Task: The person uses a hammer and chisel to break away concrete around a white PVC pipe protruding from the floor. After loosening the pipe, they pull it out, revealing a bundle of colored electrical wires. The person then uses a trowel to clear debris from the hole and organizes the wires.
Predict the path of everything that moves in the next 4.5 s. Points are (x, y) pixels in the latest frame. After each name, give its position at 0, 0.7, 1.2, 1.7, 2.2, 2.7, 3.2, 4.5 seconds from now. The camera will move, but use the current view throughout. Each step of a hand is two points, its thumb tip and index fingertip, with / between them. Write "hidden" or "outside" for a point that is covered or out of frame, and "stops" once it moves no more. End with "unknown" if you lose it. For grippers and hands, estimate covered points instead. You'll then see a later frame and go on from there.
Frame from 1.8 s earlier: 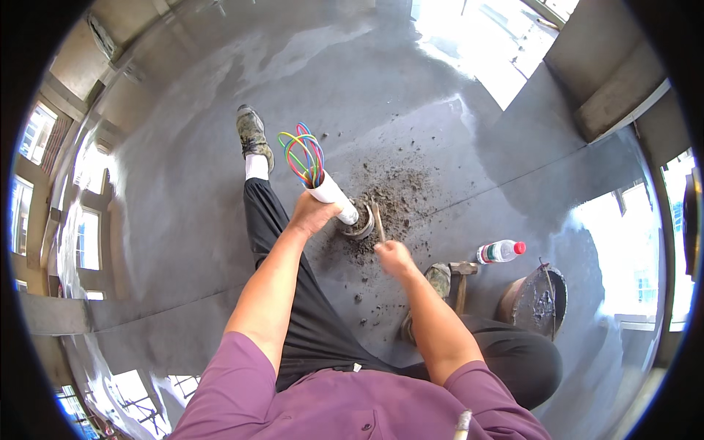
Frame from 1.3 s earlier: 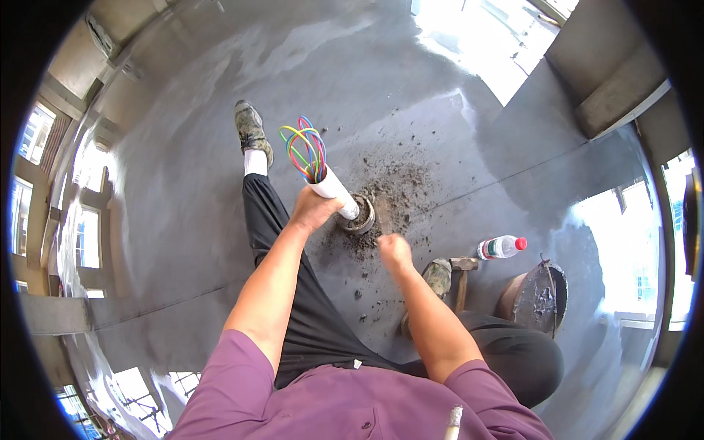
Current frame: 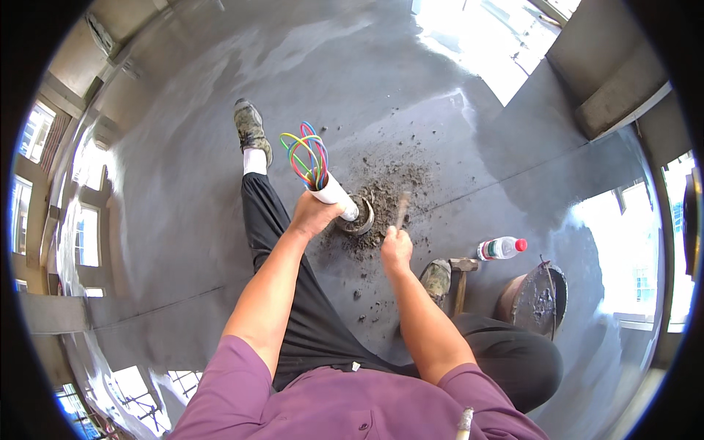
white PVC pipe with colored wires: (334, 195) (333, 196) (342, 203) (325, 213) (315, 206) (312, 204) (313, 205) (319, 210)
steel chisel: (400, 216) (401, 215) (406, 216) (412, 205) (407, 205) (395, 220) (402, 203) (371, 222)
left hand: (342, 205)/(339, 191) (342, 206)/(338, 191) (350, 212)/(345, 203) (335, 226)/(329, 204) (322, 218)/(321, 200) (318, 211)/(317, 196) (320, 214)/(317, 200) (326, 218)/(323, 199)
right hand: (388, 228)/(387, 239) (393, 227)/(392, 239) (392, 229)/(397, 239) (388, 224)/(391, 233) (391, 220)/(394, 229) (393, 232)/(397, 242) (396, 216)/(392, 229) (364, 241)/(367, 255)

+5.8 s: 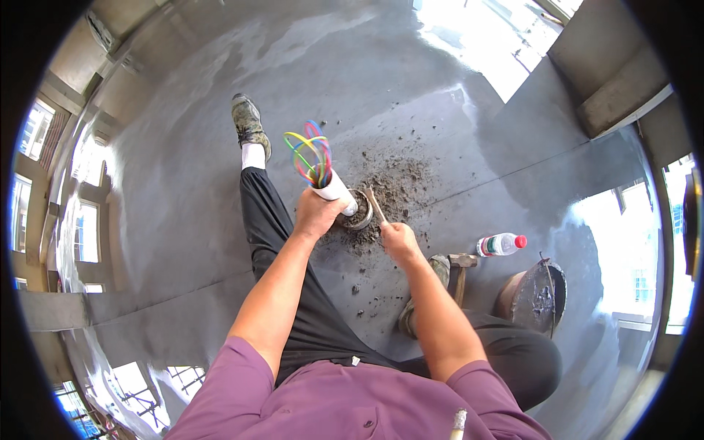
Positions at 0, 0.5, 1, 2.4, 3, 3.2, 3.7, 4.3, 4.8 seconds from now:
steel chisel: (378, 210) (377, 216) (393, 210) (393, 206) (391, 222) (396, 217) (395, 218) (400, 219) (385, 210)
left hand: (346, 198)/(340, 188) (344, 199)/(339, 191) (345, 200)/(339, 191) (346, 199)/(341, 190) (348, 228)/(341, 211) (345, 227)/(334, 212) (342, 223)/(338, 212) (346, 214)/(347, 204) (342, 200)/(348, 194)
right hand: (382, 222)/(384, 235) (381, 228)/(380, 242) (390, 224)/(385, 239) (390, 222)/(385, 236) (391, 237)/(391, 251) (394, 233)/(393, 247) (394, 235)/(394, 249) (400, 235)/(401, 249) (386, 228)/(388, 242)

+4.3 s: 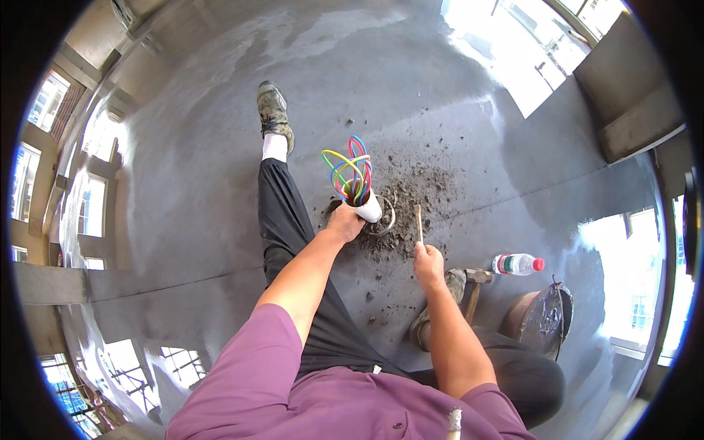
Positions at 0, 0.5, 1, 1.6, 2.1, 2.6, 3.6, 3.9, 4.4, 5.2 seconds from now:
white PVC pipe with colored wires: (366, 206) (366, 206) (366, 206) (366, 206) (366, 206) (366, 206) (355, 202) (344, 197) (354, 195) (353, 196)
steel chisel: (419, 227) (405, 216) (413, 211) (403, 214) (407, 213) (407, 214) (473, 202) (407, 212) (466, 219) (391, 217)
left hand: (364, 216)/(365, 206) (362, 202)/(368, 195) (372, 215)/(374, 207) (364, 213)/(367, 200) (355, 211)/(359, 201) (363, 211)/(365, 201) (362, 216)/(354, 197) (347, 203)/(344, 194) (354, 200)/(352, 192) (356, 201)/(353, 196)
right hand: (417, 243)/(417, 257) (405, 235)/(405, 249) (412, 232)/(412, 244) (404, 234)/(405, 248) (407, 232)/(407, 246) (406, 232)/(407, 247) (463, 212)/(454, 221) (405, 228)/(401, 245) (447, 223)/(435, 235) (392, 233)/(391, 247)

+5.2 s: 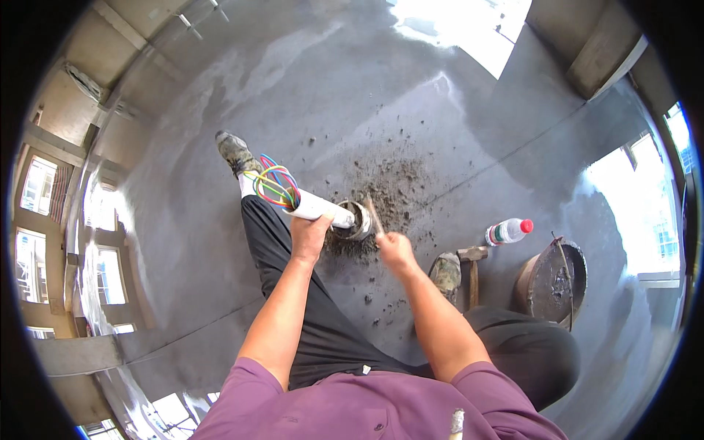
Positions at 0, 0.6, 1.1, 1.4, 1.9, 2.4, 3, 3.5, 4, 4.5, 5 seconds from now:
steel chisel: (375, 218) (378, 216) (380, 212) (398, 207) (375, 221) (393, 209) (401, 196) (423, 199) (425, 206) (420, 228) (446, 214)
short white PVC sleeve ring: (353, 220) (353, 220) (353, 220) (353, 220) (349, 219) (349, 218) (321, 219) (280, 234) (202, 239) (252, 309) (252, 309)
left hand: (330, 212)/(327, 208) (330, 213)/(324, 205) (335, 213)/(327, 202) (337, 213)/(329, 203) (362, 237)/(343, 218) (360, 235)/(341, 213) (334, 243)/(311, 212) (301, 259)/(246, 220) (220, 247)/(176, 238) (246, 283)/(218, 285) (326, 223)/(320, 217)
right hand: (379, 234)/(383, 247) (381, 231)/(383, 245) (385, 228)/(387, 241) (391, 223)/(393, 235) (379, 237)/(388, 246) (395, 224)/(399, 238) (400, 214)/(398, 230) (419, 212)/(416, 229) (422, 218)/(419, 234) (427, 243)/(431, 250) (469, 230)/(480, 231)

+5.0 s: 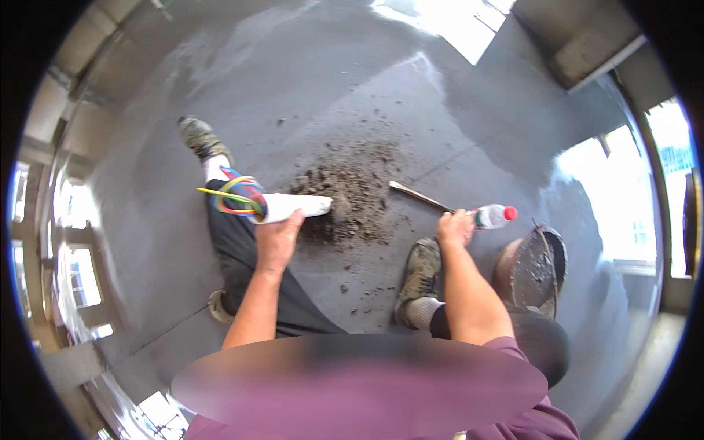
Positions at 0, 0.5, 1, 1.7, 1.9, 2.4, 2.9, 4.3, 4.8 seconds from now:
wooden-handled trowel: hidden hidden (529, 317) (536, 311) (535, 312) (539, 317) (514, 331) (601, 154) (353, 152)
left hand: (298, 212)/(291, 205) (297, 224)/(288, 206) (293, 252)/(285, 232) (284, 256)/(283, 245) (284, 257)/(283, 246) (277, 251)/(275, 241) (272, 253)/(271, 243) (292, 191)/(277, 184) (289, 217)/(272, 203)
right hand: (447, 214)/(458, 215) (480, 192)/(485, 198) (450, 284)/(457, 280) (529, 323)/(537, 316) (531, 329)/(533, 326) (533, 342)/(528, 341) (515, 352)/(503, 356) (591, 267)/(586, 246) (361, 176)/(376, 173)

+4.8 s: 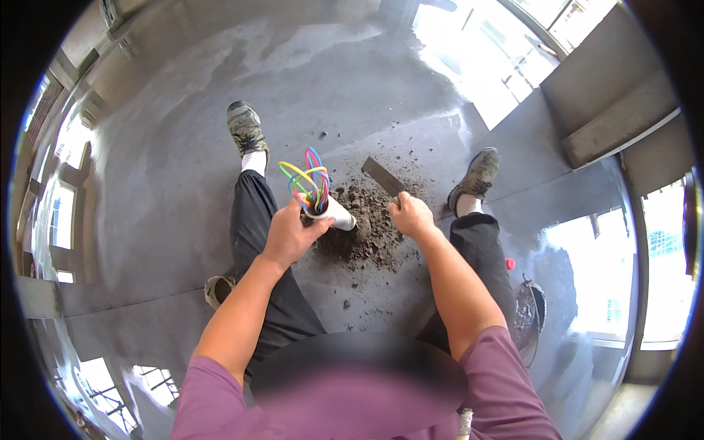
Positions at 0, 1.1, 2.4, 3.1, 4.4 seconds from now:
white PVC pipe with colored wires: (332, 212) (339, 209) (367, 207) (366, 218) (363, 213)
wooden-handled trowel: (386, 181) (346, 282) hidden (352, 214) (339, 225)
left hand: (331, 221)/(316, 204) (334, 218)/(323, 200) (380, 225)/(361, 199) (377, 240)/(359, 197) (377, 225)/(363, 193)
right hand: (390, 204)/(402, 205) (371, 288)/(371, 286) (330, 269)/(339, 269) (326, 233)/(338, 236) (332, 250)/(341, 247)

